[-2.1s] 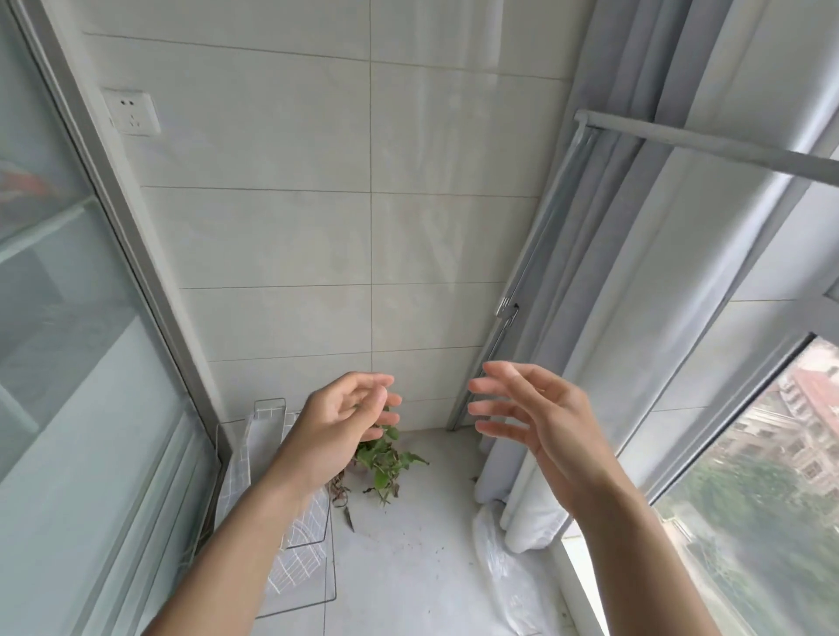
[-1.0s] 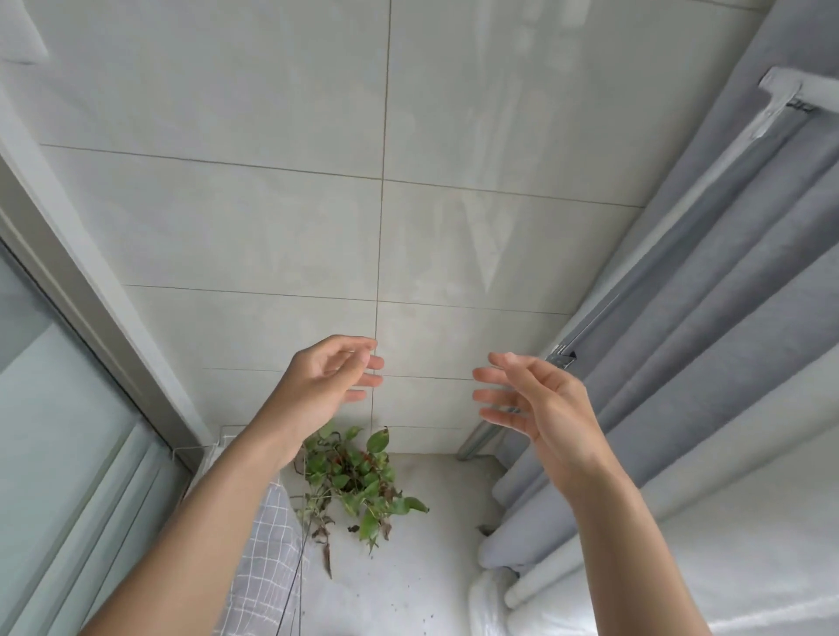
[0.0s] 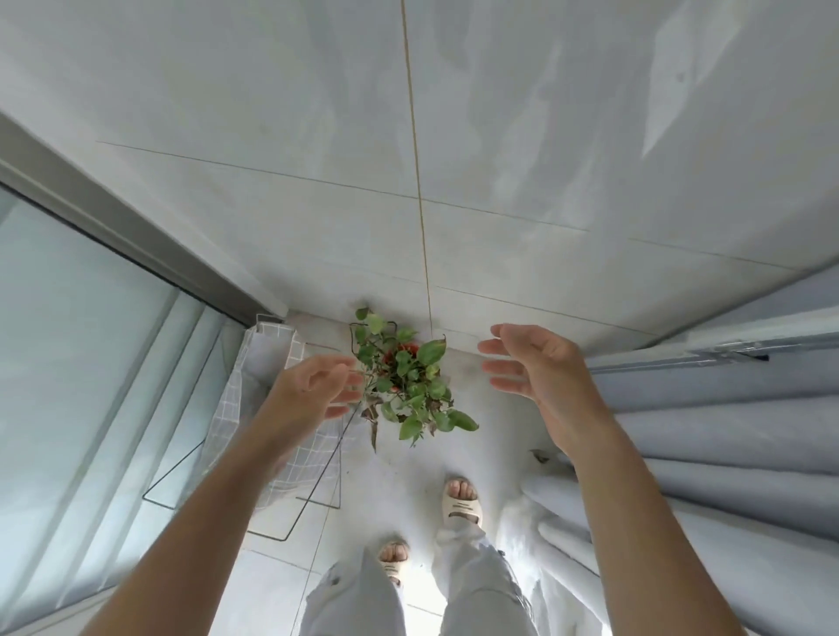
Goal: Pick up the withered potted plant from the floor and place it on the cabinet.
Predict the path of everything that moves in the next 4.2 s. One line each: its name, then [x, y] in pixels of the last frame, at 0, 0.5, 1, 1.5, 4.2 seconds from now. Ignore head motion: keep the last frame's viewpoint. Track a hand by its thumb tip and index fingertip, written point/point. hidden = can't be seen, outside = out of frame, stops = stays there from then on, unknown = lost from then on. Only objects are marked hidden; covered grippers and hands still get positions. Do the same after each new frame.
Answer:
withered plant in a pink pot: [402, 370] [402, 370] [402, 370] [402, 370] [421, 377]
left hand: [343, 372]/[357, 368] [380, 401]/[389, 399] [377, 420]/[383, 417] [374, 409]/[377, 407] [403, 397]/[399, 370]
right hand: [502, 330]/[491, 333] [457, 366]/[455, 370] [446, 387]/[443, 388] [452, 378]/[449, 385] [466, 390]/[449, 403]

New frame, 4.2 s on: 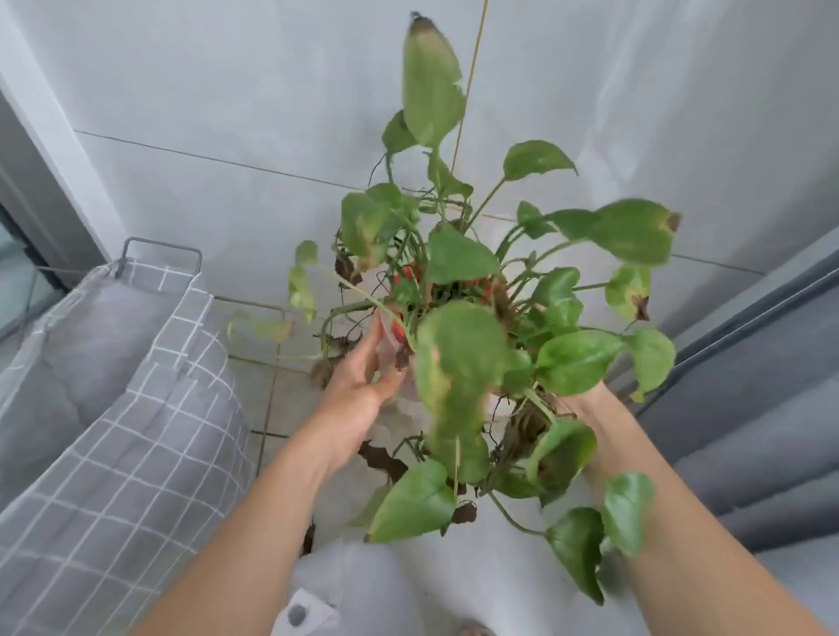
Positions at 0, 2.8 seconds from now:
withered plant in a pink pot: [452, 315] [525, 226]
left hand: [407, 382]/[400, 329] [465, 424]/[475, 416]
right hand: [535, 346]/[524, 343] [581, 270]/[524, 256]

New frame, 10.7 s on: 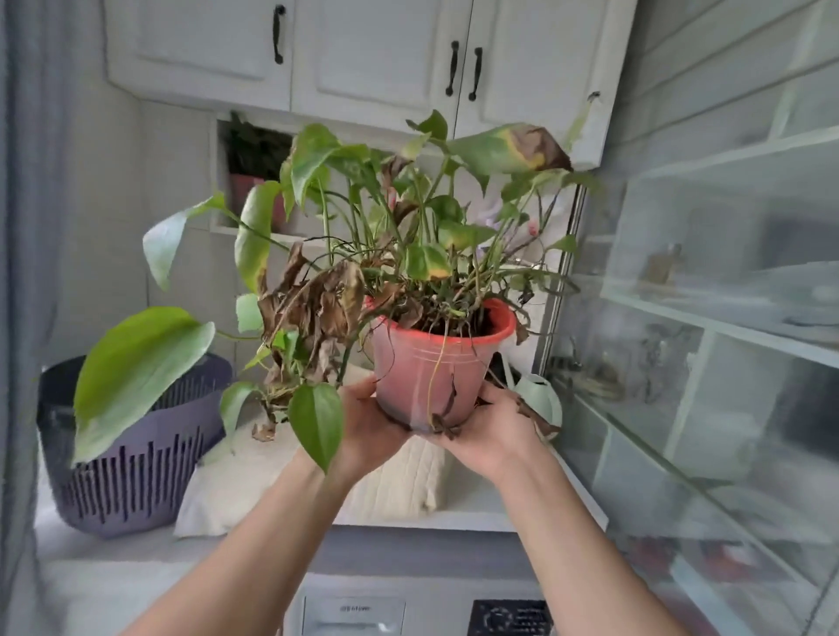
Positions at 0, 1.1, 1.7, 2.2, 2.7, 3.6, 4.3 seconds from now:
withered plant in a pink pot: [435, 324] [467, 292] [462, 277] [459, 266] [460, 228] [443, 202] [450, 199]
left hand: [390, 379]/[428, 366] [437, 328]/[456, 323] unknown
right hand: [461, 381]/[428, 377] [484, 321]/[465, 313] unknown

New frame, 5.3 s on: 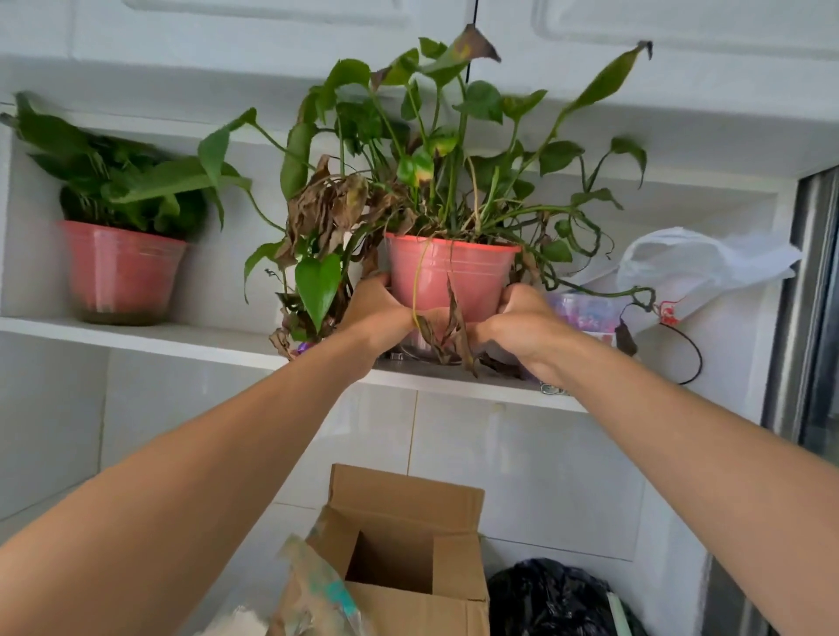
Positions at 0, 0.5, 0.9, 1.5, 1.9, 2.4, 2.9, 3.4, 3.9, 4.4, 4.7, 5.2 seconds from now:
withered plant in a pink pot: [448, 247] [450, 260] [449, 266] [450, 270] stops
left hand: [447, 319]/[424, 294] [440, 328]/[426, 306] [431, 339]/[425, 315] [455, 345]/[432, 332] [460, 328]/[438, 306] [455, 313]/[436, 311] [448, 318]/[448, 312] [451, 314]/[426, 295] [450, 314]/[421, 294] [436, 320]/[428, 330] [441, 333]/[438, 336] [443, 342]/[435, 341]
right hand: [452, 343]/[472, 312] [457, 354]/[462, 328] [454, 359]/[462, 332] [473, 357]/[468, 333] [451, 290]/[464, 301] [456, 293]/[474, 300] [457, 295]/[474, 305] [458, 297]/[471, 307] [458, 297]/[476, 307] [475, 286]/[488, 301] [472, 290]/[485, 293] [478, 284]/[504, 275]

